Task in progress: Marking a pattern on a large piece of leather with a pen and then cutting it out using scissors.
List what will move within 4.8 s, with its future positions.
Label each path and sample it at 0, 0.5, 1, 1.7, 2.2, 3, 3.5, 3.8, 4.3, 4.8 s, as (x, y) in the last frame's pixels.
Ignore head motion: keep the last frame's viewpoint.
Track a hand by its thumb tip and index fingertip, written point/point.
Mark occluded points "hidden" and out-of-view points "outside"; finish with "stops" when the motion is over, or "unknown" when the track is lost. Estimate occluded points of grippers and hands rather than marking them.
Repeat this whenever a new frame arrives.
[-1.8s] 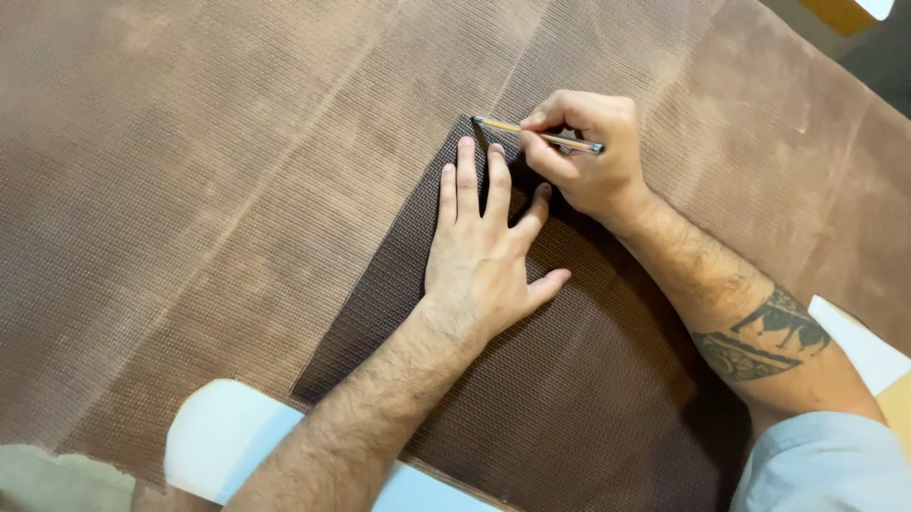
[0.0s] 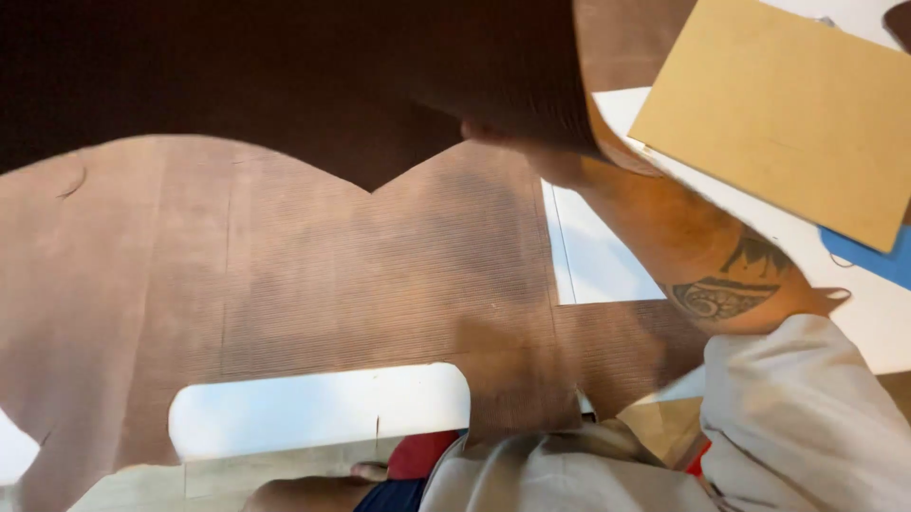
dark brown rectangular leather template: (299, 71) (505, 188) (679, 129) stops
metal scissors with black handles: hidden outside outside outside outside (832, 310) (647, 432) (638, 472) (733, 371) (700, 346)
large light brown textured leather sheet: (313, 263) (313, 263) (313, 263) (313, 263) (313, 263) (313, 263) (313, 263) (313, 263) (338, 231) (335, 188)
right hand: (466, 132)/(471, 82) (610, 168)/(605, 157) outside (883, 190)/(887, 167) outside outside (691, 453)/(648, 402) (683, 479)/(636, 463) (700, 405)/(671, 360) (677, 406)/(660, 348)

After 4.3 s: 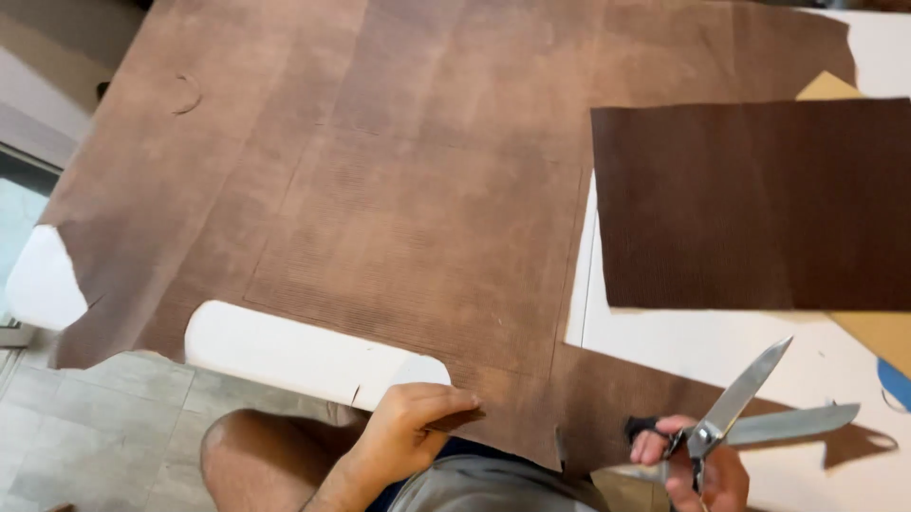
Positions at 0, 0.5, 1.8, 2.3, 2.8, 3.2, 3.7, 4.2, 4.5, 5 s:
metal scissors with black handles: (705, 438) (684, 408) (557, 469) (553, 458) (561, 460) (553, 428) (549, 438) (546, 396) (539, 379) (542, 380)
large light brown textured leather sheet: (384, 192) (391, 176) (430, 222) (433, 228) (436, 233) (433, 234) (435, 237) (438, 245) stops
left hand: (448, 417)/(477, 403) (473, 411)/(483, 396) (478, 411)/(485, 402) (480, 406)/(484, 400) (470, 432)/(486, 417) (460, 426)/(475, 437) (461, 426)/(475, 432) (449, 418)/(467, 432) stops
right hand: (675, 480)/(661, 426) (652, 476)/(654, 412) outside/(534, 505) (529, 500)/(535, 503) outside (543, 488)/(556, 497) (541, 494)/(560, 506) (511, 474)/(524, 478) (506, 468)/(519, 454) (503, 454)/(518, 474)

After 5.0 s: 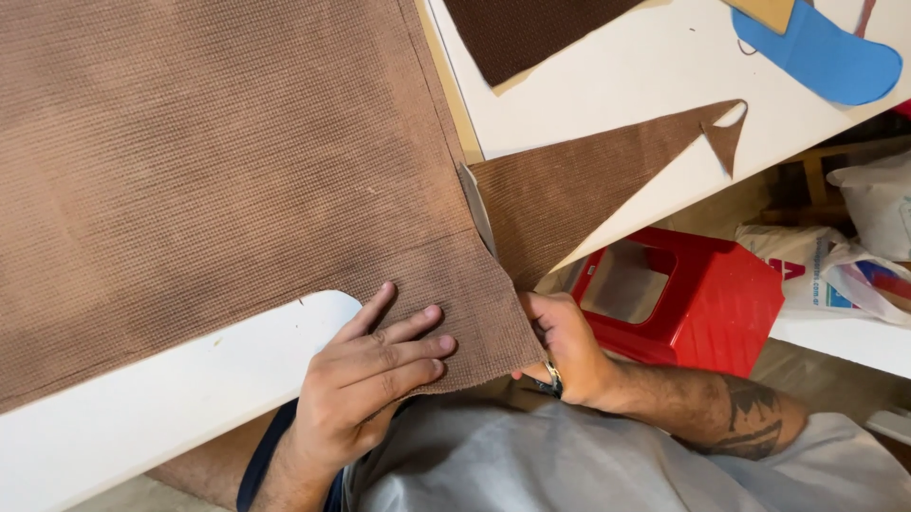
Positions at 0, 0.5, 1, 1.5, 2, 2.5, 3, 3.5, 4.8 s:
metal scissors with black handles: (492, 253) (490, 248) (488, 242) (484, 239) (490, 237) (488, 237) (489, 242) (482, 209) (488, 216)
large light brown textured leather sheet: (221, 149) (225, 154) (232, 157) (230, 158) (210, 160) (212, 161) (204, 161) (175, 158) (154, 116)
left hand: (416, 378)/(443, 371) (418, 375)/(445, 370) (412, 377)/(443, 372) (412, 378)/(443, 372) (394, 389)/(438, 378) (394, 385)/(438, 380) (390, 389)/(434, 382) (390, 393)/(435, 388) (359, 281)/(391, 242)
right hand: (486, 354)/(509, 357) (483, 351)/(505, 355) (475, 346)/(500, 332) (471, 346)/(494, 334) (493, 287)/(517, 302) (488, 306)/(516, 306) (475, 317)/(508, 311) (478, 256)/(519, 267) (491, 262)/(503, 279)

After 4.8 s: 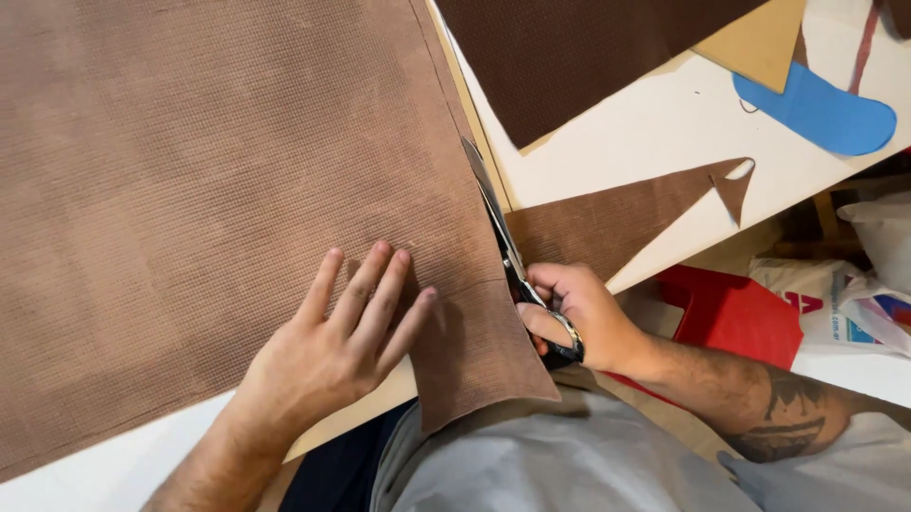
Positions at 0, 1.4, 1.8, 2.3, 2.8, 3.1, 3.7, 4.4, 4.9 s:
metal scissors with black handles: (512, 262) (504, 226) (503, 226) (504, 230) (505, 232) (508, 239) (493, 190) (495, 202) (495, 199)
large light brown textured leather sheet: (235, 185) (218, 154) (219, 159) (224, 161) (231, 162) (230, 159) (223, 165) (229, 162) (230, 160)
right hand: (515, 305)/(527, 320) (497, 278)/(518, 286) (498, 283)/(506, 283) (500, 277)/(521, 290) (503, 278)/(530, 295) (502, 280)/(526, 295) (492, 246)/(509, 256) (490, 245)/(509, 265) (492, 249)/(497, 255)

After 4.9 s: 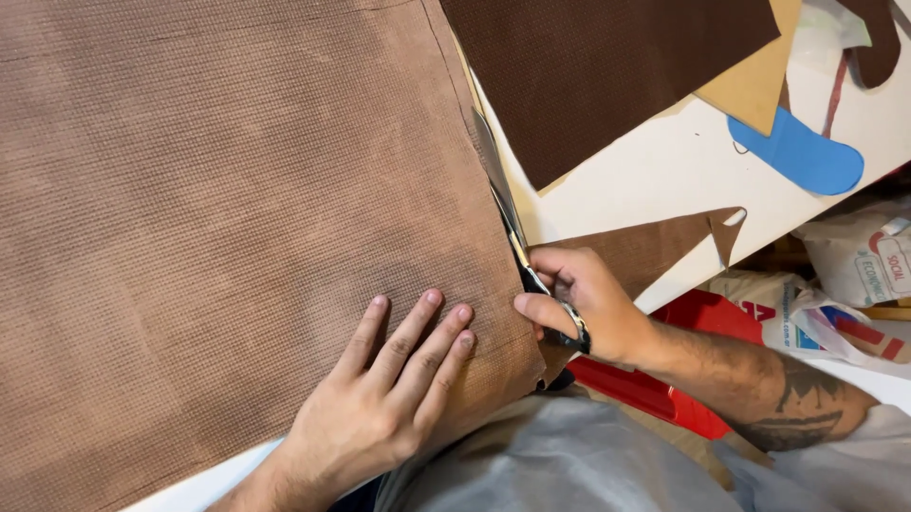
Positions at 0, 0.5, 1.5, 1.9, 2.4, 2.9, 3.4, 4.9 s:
metal scissors with black handles: (517, 245) (508, 218) (510, 223) (510, 225) (500, 190) (501, 198) (492, 163) (484, 137)
right hand: (514, 297)/(517, 301) (503, 271)/(529, 284) (505, 271)/(541, 288) (505, 277)/(526, 291) (496, 238)/(518, 258) (496, 243)/(518, 268) (486, 212)/(505, 233) (479, 178)/(497, 203)

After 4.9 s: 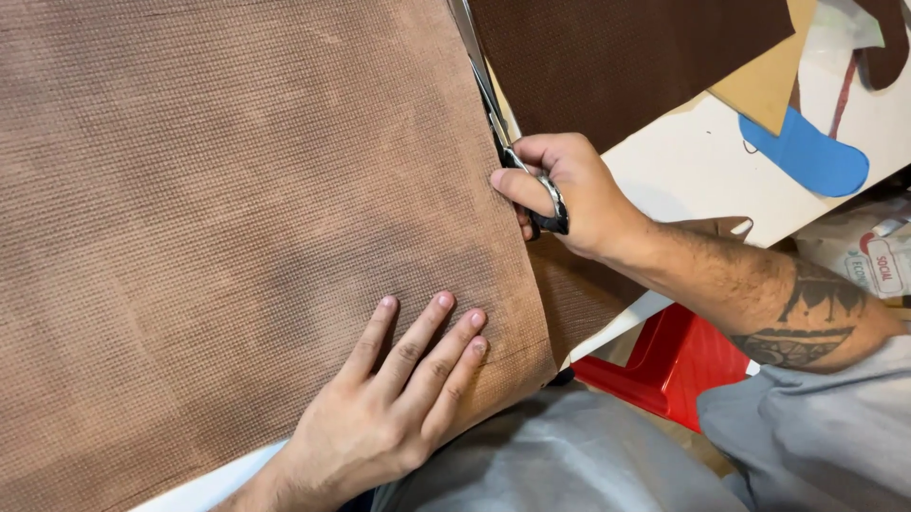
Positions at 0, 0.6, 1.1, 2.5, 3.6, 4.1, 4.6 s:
metal scissors with black handles: (498, 131) (495, 102) (493, 102) (489, 81) (539, 136) (641, 310) (655, 290)
large light brown textured leather sheet: (253, 220) (256, 213) (255, 218) (252, 213) (246, 206) (232, 252) (212, 263)
left hand: (452, 397)/(484, 342) (452, 395)/(484, 340) (453, 395)/(482, 342) (451, 390)/(484, 341) (453, 386)/(480, 335) (450, 453)/(414, 397) (495, 444)/(473, 419)
right hand: (491, 174)/(509, 200) (487, 149)/(513, 176) (481, 140)/(504, 164) (478, 122)/(497, 148) (547, 192)/(555, 202) (684, 336)/(672, 327) (711, 298)/(697, 309)

